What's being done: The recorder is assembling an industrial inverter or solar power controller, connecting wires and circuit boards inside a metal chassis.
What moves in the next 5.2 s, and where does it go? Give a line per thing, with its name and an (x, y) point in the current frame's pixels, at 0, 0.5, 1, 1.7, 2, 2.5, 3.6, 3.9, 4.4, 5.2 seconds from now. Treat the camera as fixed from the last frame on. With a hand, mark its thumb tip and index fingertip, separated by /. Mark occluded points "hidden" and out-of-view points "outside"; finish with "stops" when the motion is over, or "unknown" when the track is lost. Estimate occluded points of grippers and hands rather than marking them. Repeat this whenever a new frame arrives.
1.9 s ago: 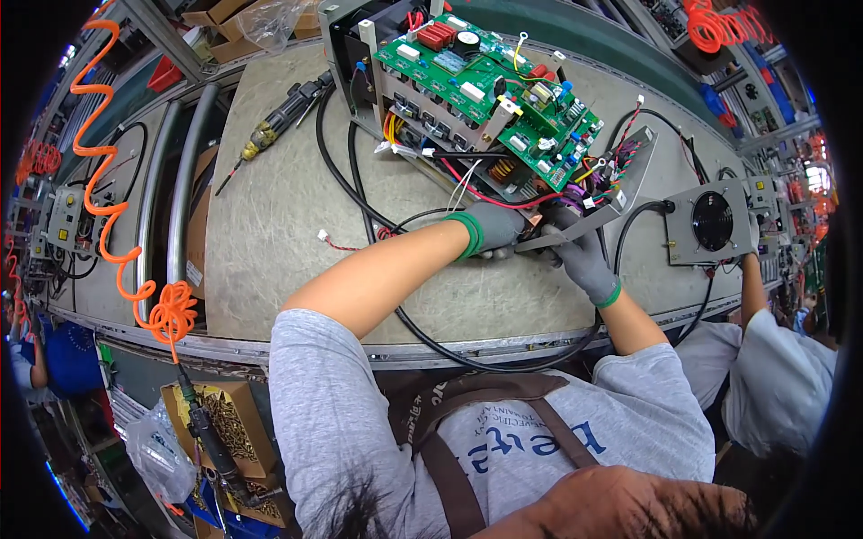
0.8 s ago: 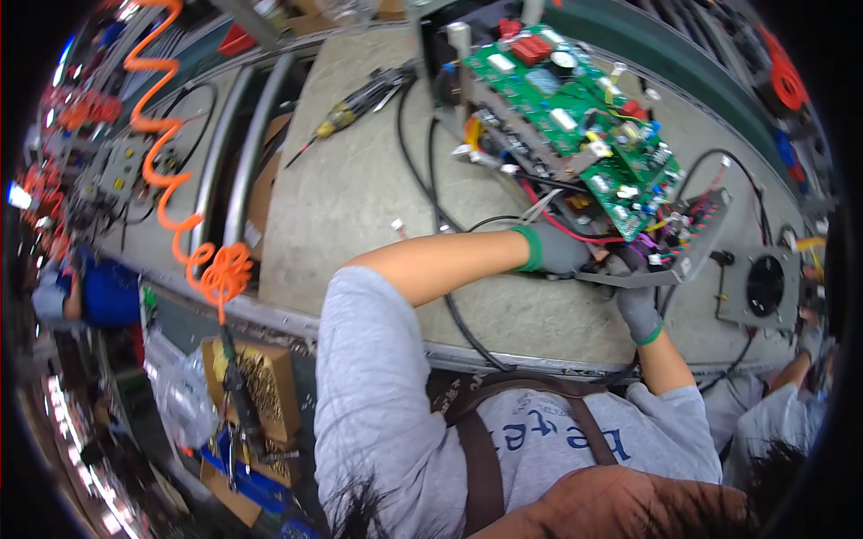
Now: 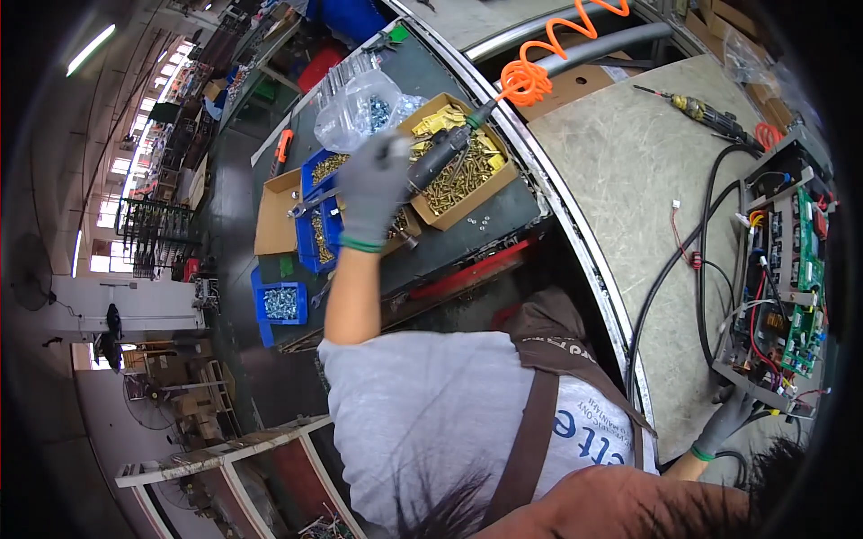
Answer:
silver combination wrench: (324, 290) (523, 313) (677, 324) (680, 336) (678, 331) (675, 351) (683, 362) (689, 361) (682, 357) (685, 352)
left hand: (409, 151)/(406, 145) (312, 196)/(308, 186) (656, 335)/(687, 316) (703, 349)/(717, 343) (697, 345)/(715, 337) (689, 359)/(704, 348) (670, 365)/(679, 351) (684, 355)/(691, 340) (682, 351)/(685, 338) (687, 346)/(691, 333)
right hand: (745, 383)/(732, 392) (730, 393)/(737, 386) (722, 388)/(728, 368) (721, 382)/(717, 374) stops

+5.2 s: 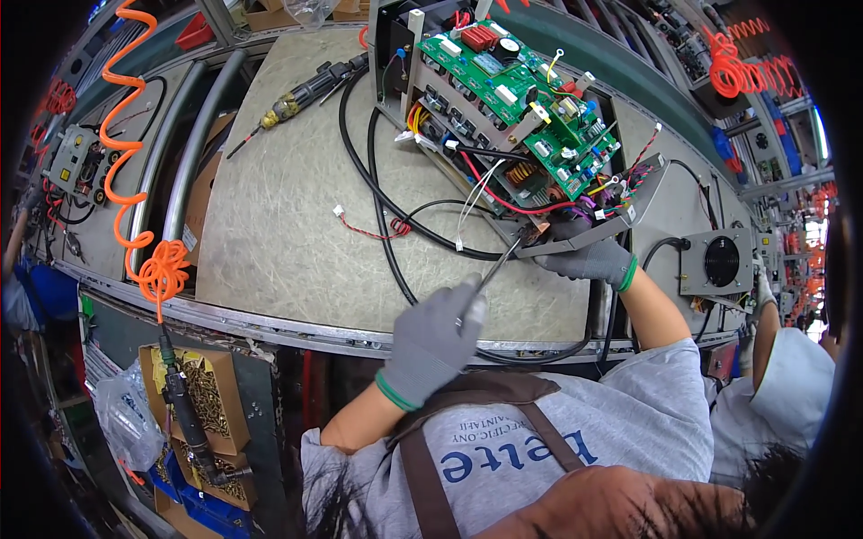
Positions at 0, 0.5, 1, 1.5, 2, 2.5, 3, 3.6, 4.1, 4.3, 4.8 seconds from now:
silver combination wrench: (487, 279) (498, 281) (494, 284) (490, 286) (476, 284) (473, 281) (472, 282) (470, 275) (467, 278) (489, 279) (484, 280)
left hand: (472, 300)/(466, 279) (494, 316)/(490, 287) (483, 314)/(476, 289) (483, 317)/(478, 294) (464, 308)/(457, 291) (473, 310)/(471, 292) (467, 303)/(465, 290) (470, 303)/(470, 291) (469, 309)/(468, 294) (473, 315)/(472, 297) (474, 307)/(468, 289)

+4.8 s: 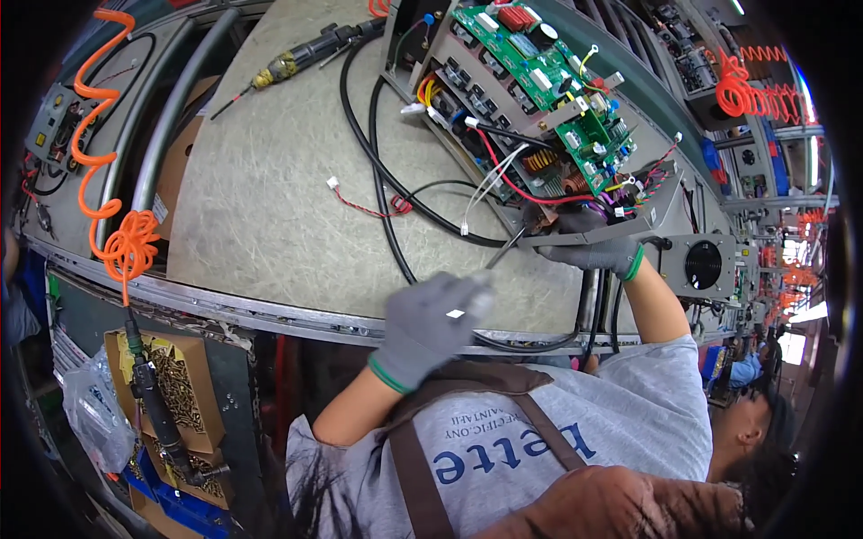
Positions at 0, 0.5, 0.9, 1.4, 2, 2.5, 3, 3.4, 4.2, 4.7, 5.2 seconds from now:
silver combination wrench: (491, 267) (499, 269) (490, 269) (482, 267) (493, 268) (487, 267) (496, 267) (474, 267) (425, 267) stops
left hand: (480, 295)/(474, 276) (477, 299)/(474, 280) (474, 296)/(471, 278) (472, 290)/(468, 276) (474, 285)/(468, 268) (481, 308)/(478, 285) (481, 308)/(479, 280) (461, 302)/(457, 276) (518, 214)/(506, 212) (534, 223)/(535, 206) (489, 245)/(482, 231)
right hand: (549, 254)/(538, 230) (546, 250)/(536, 227) (547, 248)/(540, 232) (544, 250)/(540, 235) (547, 248)/(541, 235) (545, 243)/(539, 238) (544, 249)/(535, 238) (553, 249)/(543, 235) (599, 227)/(595, 205) (574, 213)/(584, 183) (610, 212)/(609, 193)

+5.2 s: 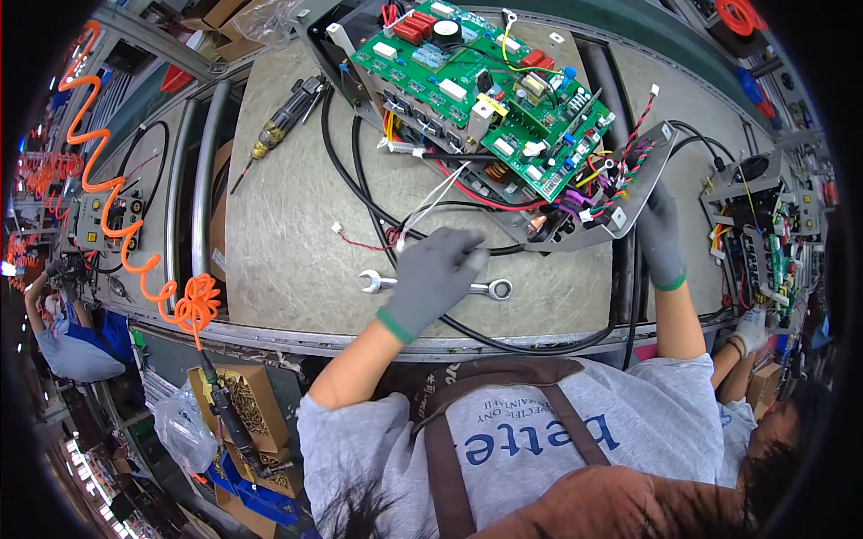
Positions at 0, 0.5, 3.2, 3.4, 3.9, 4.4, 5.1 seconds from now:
inverter chassis with green circuit board: (488, 110) (490, 105) (352, 151) (309, 142) (306, 144) (306, 147) (321, 139)
silver combination wrench: (436, 286) (436, 293) hidden hidden hidden hidden (314, 518)
left hand: (486, 259)/(481, 243) (451, 300)/(455, 288) (301, 276)/(308, 260) (254, 245)/(250, 237) (273, 257)/(274, 237) (295, 245)/(285, 230) (246, 304)/(227, 296)
right hand: (628, 191)/(624, 167) (605, 165)/(595, 154) (508, 204)/(501, 167) (503, 156)/(474, 143) (367, 8)/(355, 5) (388, 33)/(379, 27) (373, 26)/(362, 21)

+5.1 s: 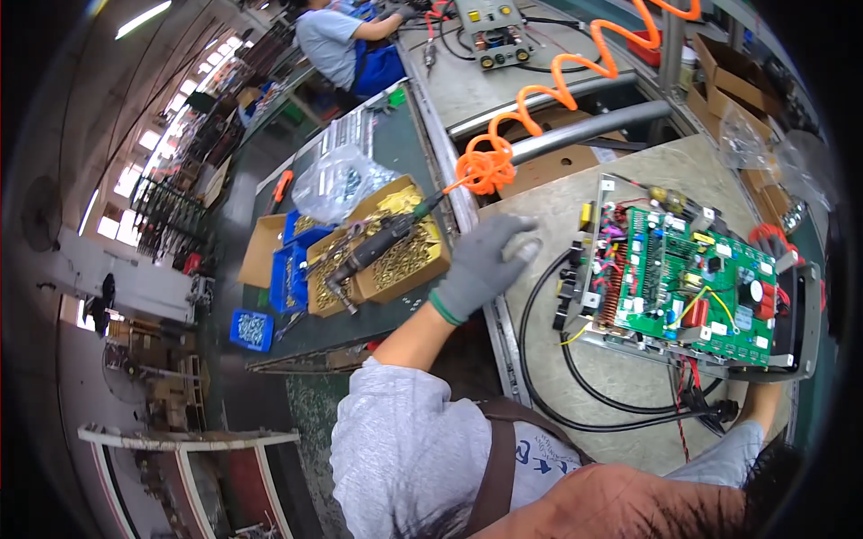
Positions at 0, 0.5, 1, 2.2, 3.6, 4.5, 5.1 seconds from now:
yellow and black pneumatic screwdriver: (682, 206) (736, 303) (763, 417) outside (657, 509) (671, 478) (673, 473)
left hand: (530, 248)/(528, 223) (408, 261)/(399, 249) (407, 261)/(403, 245) (540, 393)/(552, 375) (694, 400)/(706, 370) (686, 385)/(709, 345) (686, 386)/(709, 346)
right hand: (763, 247)/(763, 233) (776, 407)/(780, 391) (757, 383)/(767, 388) (569, 534)/(590, 525) (635, 498)/(643, 493) (648, 482)/(654, 479) (649, 479)/(656, 470)

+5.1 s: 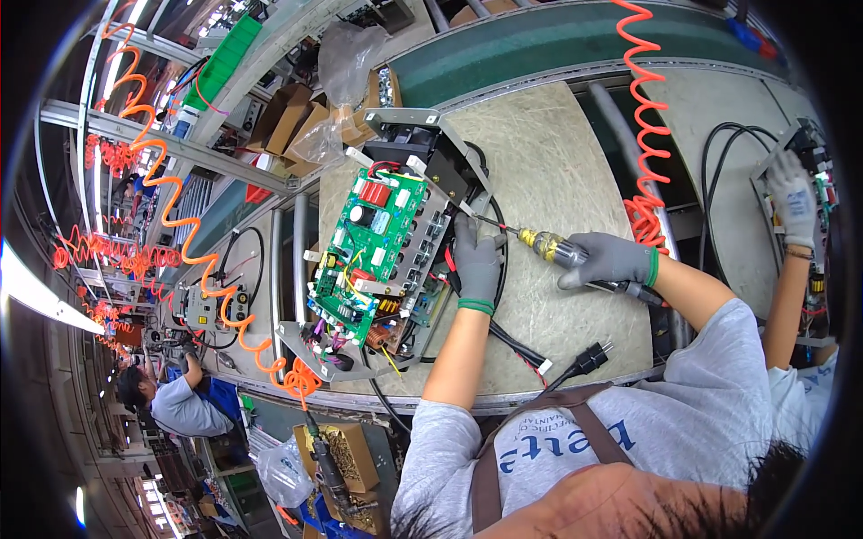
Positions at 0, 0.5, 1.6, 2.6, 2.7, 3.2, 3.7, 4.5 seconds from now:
inverter chassis with green circuit board: (384, 253) (384, 253) (385, 247) (436, 288) (456, 265) (503, 156) (490, 168) (490, 168)
yellow and black pneumatic screwdriver: (564, 252) (560, 251) (564, 152) (353, 133) (366, 108) (636, 285) (599, 347) (545, 387)
left hand: (489, 241)/(463, 213) (490, 243)/(464, 208) (300, 334)/(312, 310) (547, 382)/(539, 359) (575, 355)/(565, 337) (622, 206)/(618, 191) (506, 225)/(486, 222) (360, 423)/(357, 416)
right hand: (566, 282)/(572, 265) (564, 283)/(568, 263) (558, 153)/(552, 148) (385, 147)/(367, 131) (401, 123)/(375, 103) (629, 345)/(612, 267) (594, 383)/(588, 338) (556, 409)/(549, 388)

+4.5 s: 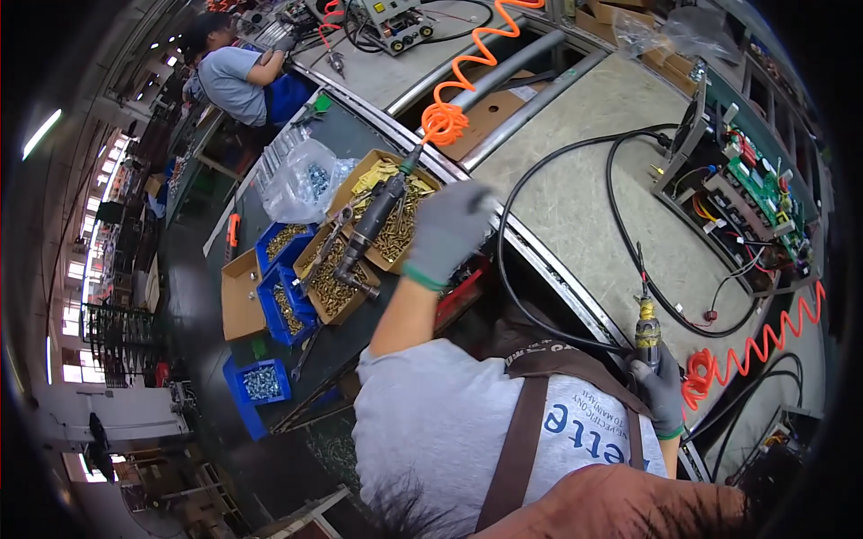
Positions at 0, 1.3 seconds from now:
left hand: (496, 205)/(491, 197) (558, 218)/(560, 202)

